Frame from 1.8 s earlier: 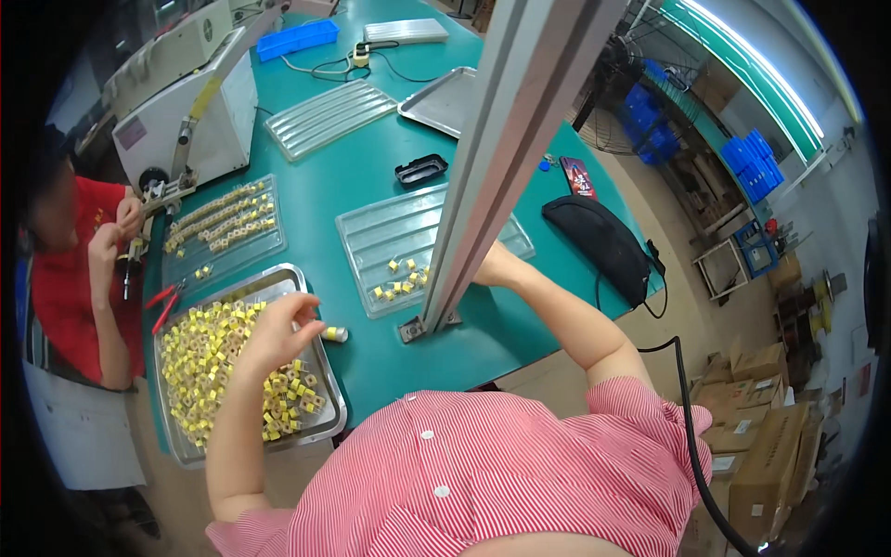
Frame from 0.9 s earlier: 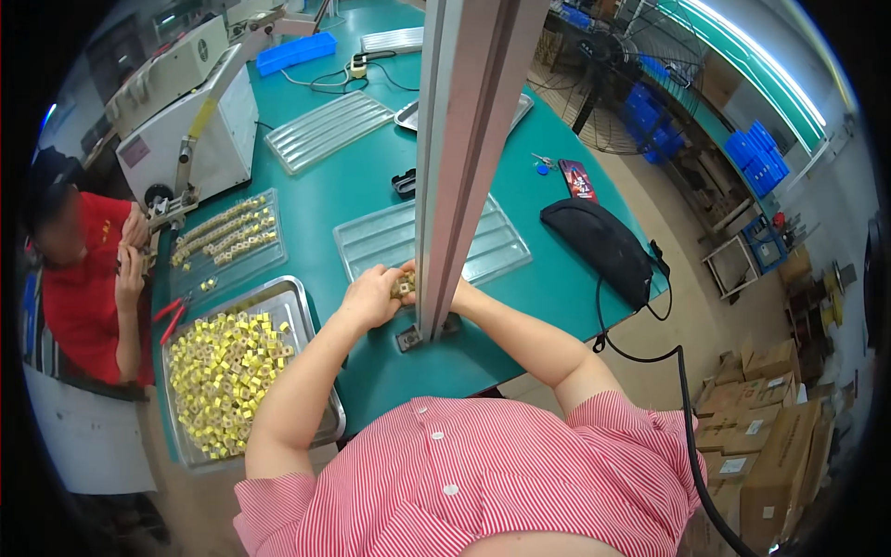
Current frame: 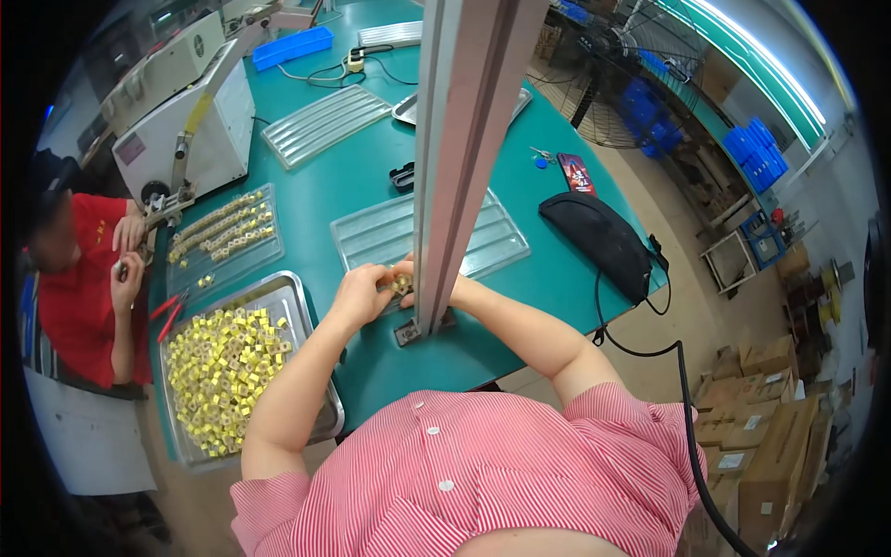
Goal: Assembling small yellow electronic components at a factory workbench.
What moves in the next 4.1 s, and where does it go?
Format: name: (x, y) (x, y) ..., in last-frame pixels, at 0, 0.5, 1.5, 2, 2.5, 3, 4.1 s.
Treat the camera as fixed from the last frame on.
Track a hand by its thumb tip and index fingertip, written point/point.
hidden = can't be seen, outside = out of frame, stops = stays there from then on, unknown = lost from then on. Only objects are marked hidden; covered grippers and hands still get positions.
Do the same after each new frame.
handful of small yellow components: (401, 284) (389, 255) (421, 207) (400, 218) (427, 197) (399, 222) (375, 250)
small yellow component: hidden (390, 224) (390, 224) (375, 220) (360, 215) (343, 211) (342, 213)
left hand: (389, 290)/(388, 275) (384, 239)/(383, 236) (393, 279)/(398, 270) (360, 257)/(364, 251) (394, 231)/(398, 226) (353, 221)/(350, 214) (346, 244)/(336, 222)
right hand: (401, 293)/(392, 277) (391, 240)/(380, 244) (435, 175)/(413, 183) (412, 180)/(390, 194) (447, 164)/(416, 173) (401, 185)/(386, 197) (357, 223)/(348, 225)

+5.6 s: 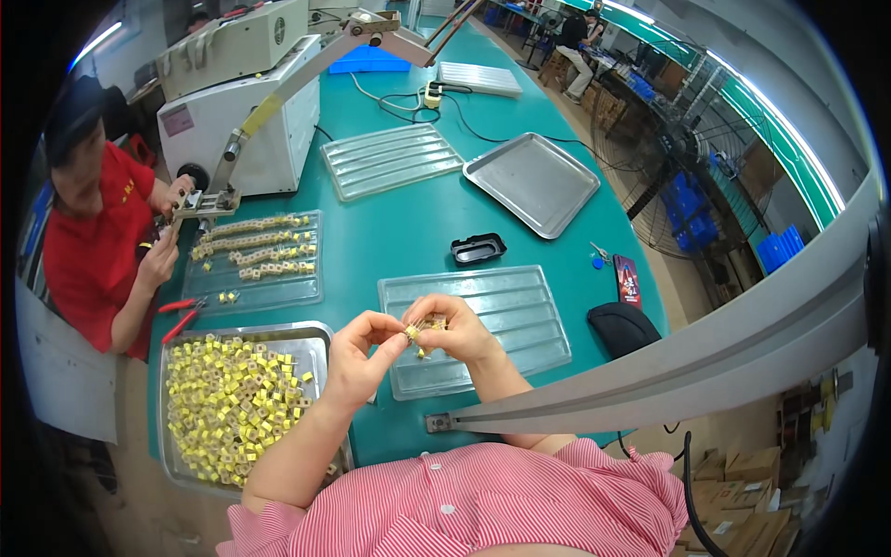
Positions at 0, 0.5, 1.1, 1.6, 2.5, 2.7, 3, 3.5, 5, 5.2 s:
right hand: (415, 337)/(410, 323) (411, 351)/(407, 336) (417, 350)/(413, 335) (421, 353)/(414, 339) (421, 343)/(413, 325) (418, 337)/(408, 317) (417, 317)/(411, 310) (413, 330)/(413, 318) (412, 338)/(411, 326) (417, 329)/(412, 317)

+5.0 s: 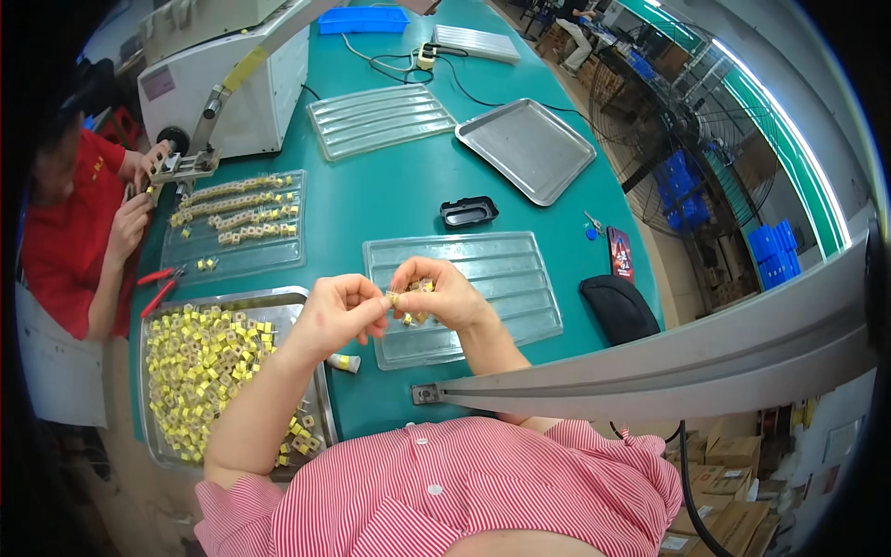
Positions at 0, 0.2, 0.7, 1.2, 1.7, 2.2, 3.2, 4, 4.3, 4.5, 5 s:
small yellow component: (393, 298) (397, 291) (398, 300) (380, 278) (390, 281) (394, 285) (396, 306) (395, 297) (395, 297) (396, 304) (385, 307)
left hand: (390, 308)/(384, 311) (390, 307)/(380, 291) (388, 310)/(386, 303) (371, 285)/(372, 285) (379, 291)/(374, 284) (380, 288)/(378, 285) (385, 305)/(388, 302) (390, 306)/(388, 295) (388, 308)/(387, 294) (388, 307)/(385, 299) (379, 300)/(376, 299)
right hand: (398, 303)/(398, 291) (404, 294)/(399, 281) (404, 305)/(402, 290) (396, 283)/(383, 275) (398, 283)/(386, 282) (401, 286)/(391, 282) (402, 318)/(401, 298) (401, 306)/(399, 294) (402, 301)/(398, 292) (402, 311)/(398, 298) (393, 313)/(388, 303)

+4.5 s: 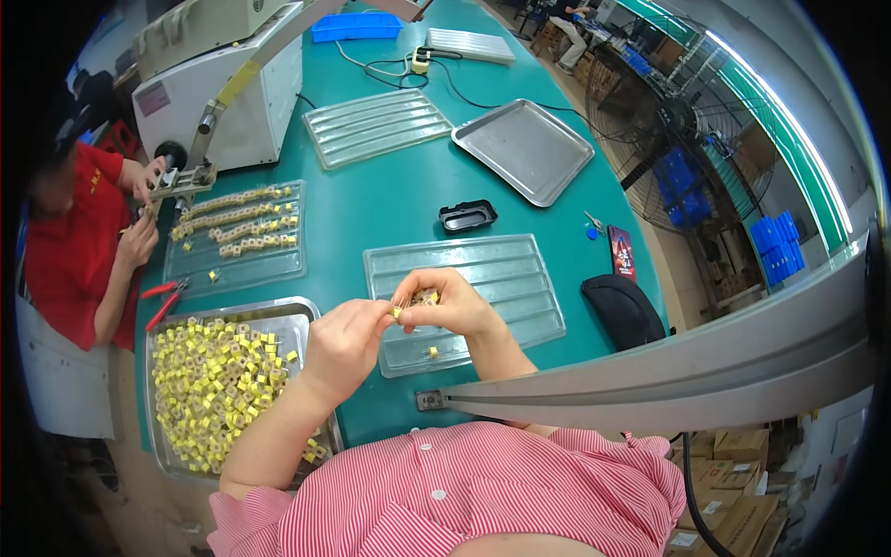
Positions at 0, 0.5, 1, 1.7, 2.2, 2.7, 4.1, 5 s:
handful of small yellow components: (426, 298) (419, 302) (421, 303) (419, 305) (420, 306) (417, 299) (412, 273) (399, 305)
left hand: (389, 316)/(385, 308) (380, 309)/(377, 308) (382, 318)/(381, 311) (387, 320)/(382, 317) (387, 324)/(384, 320) (380, 307)/(377, 303) (416, 305)/(416, 284) (372, 291)/(380, 279)
right hand: (403, 319)/(399, 306) (394, 321)/(389, 311) (398, 325)/(392, 312) (398, 328)/(394, 314) (399, 330)/(394, 316) (393, 315)/(386, 288) (443, 237)/(401, 246) (396, 274)/(378, 286)

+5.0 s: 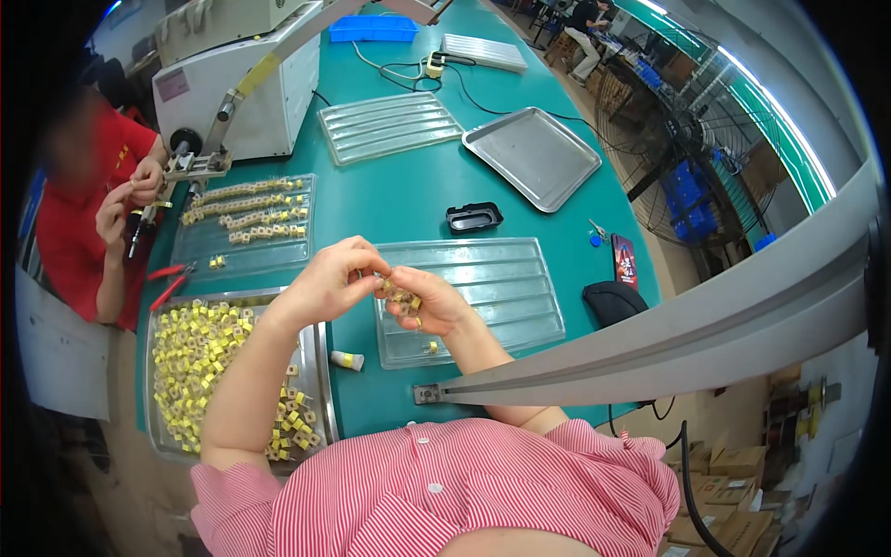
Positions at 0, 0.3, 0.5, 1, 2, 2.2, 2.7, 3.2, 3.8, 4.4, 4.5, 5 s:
handful of small yellow components: (402, 298) (405, 296) (407, 294) (411, 294) (416, 288) (420, 290) stops
left hand: (377, 282)/(384, 271) (380, 272)/(383, 261) (387, 280)/(391, 260) (396, 293)/(400, 261) (396, 292)/(407, 267) (398, 293)/(409, 271) (403, 298)/(413, 274) (401, 297)/(413, 272) (399, 292)/(396, 271) (390, 285)/(386, 280) (387, 285)/(383, 282) (388, 292)/(388, 286)
right hand: (401, 267)/(382, 279) (403, 270)/(386, 271) (407, 270)/(389, 272) (413, 271)/(391, 270) (415, 289)/(410, 277) (416, 293)/(413, 280) (420, 299)/(415, 286) (417, 295)/(411, 285) (414, 276)/(406, 273) (406, 283)/(401, 280) stops

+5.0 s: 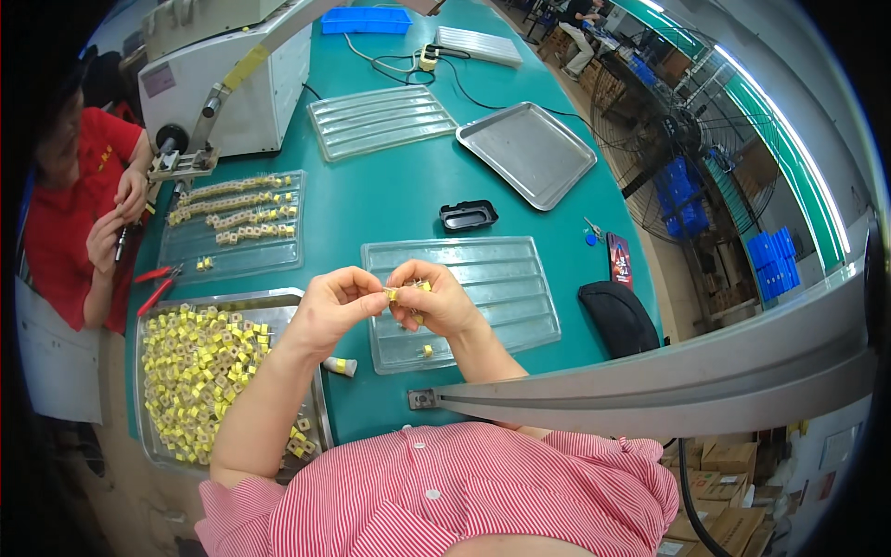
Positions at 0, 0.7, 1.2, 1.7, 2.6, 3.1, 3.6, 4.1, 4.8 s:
left hand: (382, 298)/(382, 291) (388, 301)/(388, 294) (392, 298)/(388, 291) (393, 299)/(386, 291) (409, 310)/(403, 295) (404, 307)/(402, 300) (386, 293)/(385, 288) (393, 294)/(392, 287) (392, 296)/(386, 294)
right hand: (397, 292)/(391, 287) (399, 293)/(396, 287) (401, 290)/(398, 284) (402, 293)/(398, 285) (426, 283)/(415, 281) (420, 284)/(408, 281) (410, 285)/(399, 277) (411, 284)/(403, 274) (409, 295)/(397, 290)

